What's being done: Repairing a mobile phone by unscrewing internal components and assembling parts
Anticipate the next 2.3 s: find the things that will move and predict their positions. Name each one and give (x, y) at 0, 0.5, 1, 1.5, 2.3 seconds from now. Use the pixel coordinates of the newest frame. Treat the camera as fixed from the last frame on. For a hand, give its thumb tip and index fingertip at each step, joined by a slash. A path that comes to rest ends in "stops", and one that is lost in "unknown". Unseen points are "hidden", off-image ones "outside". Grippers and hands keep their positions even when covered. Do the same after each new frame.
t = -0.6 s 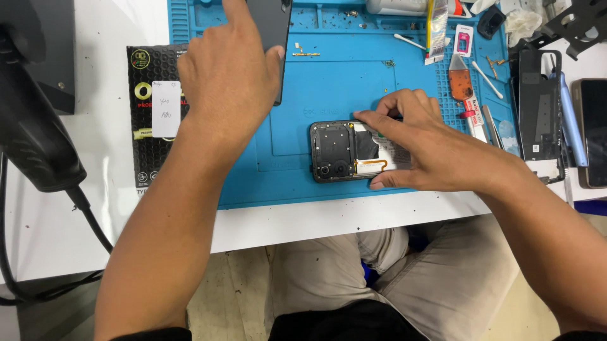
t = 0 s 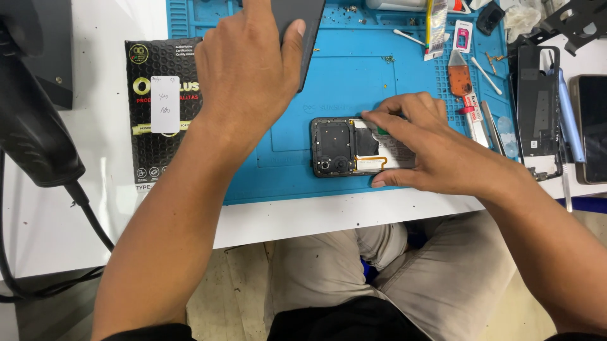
dark gray phone back cover: (295, 13) (302, 20) (304, 20) (332, 23) (447, 85)
left hand: (297, 24)/outside (302, 30)/(274, 16) (306, 31)/(275, 10) (325, 40)/outside (402, 120)/(401, 112)
right hand: (378, 185)/(361, 116) (375, 181)/(358, 134) (375, 184)/(373, 135) (383, 184)/(378, 122) (418, 161)/(422, 161)

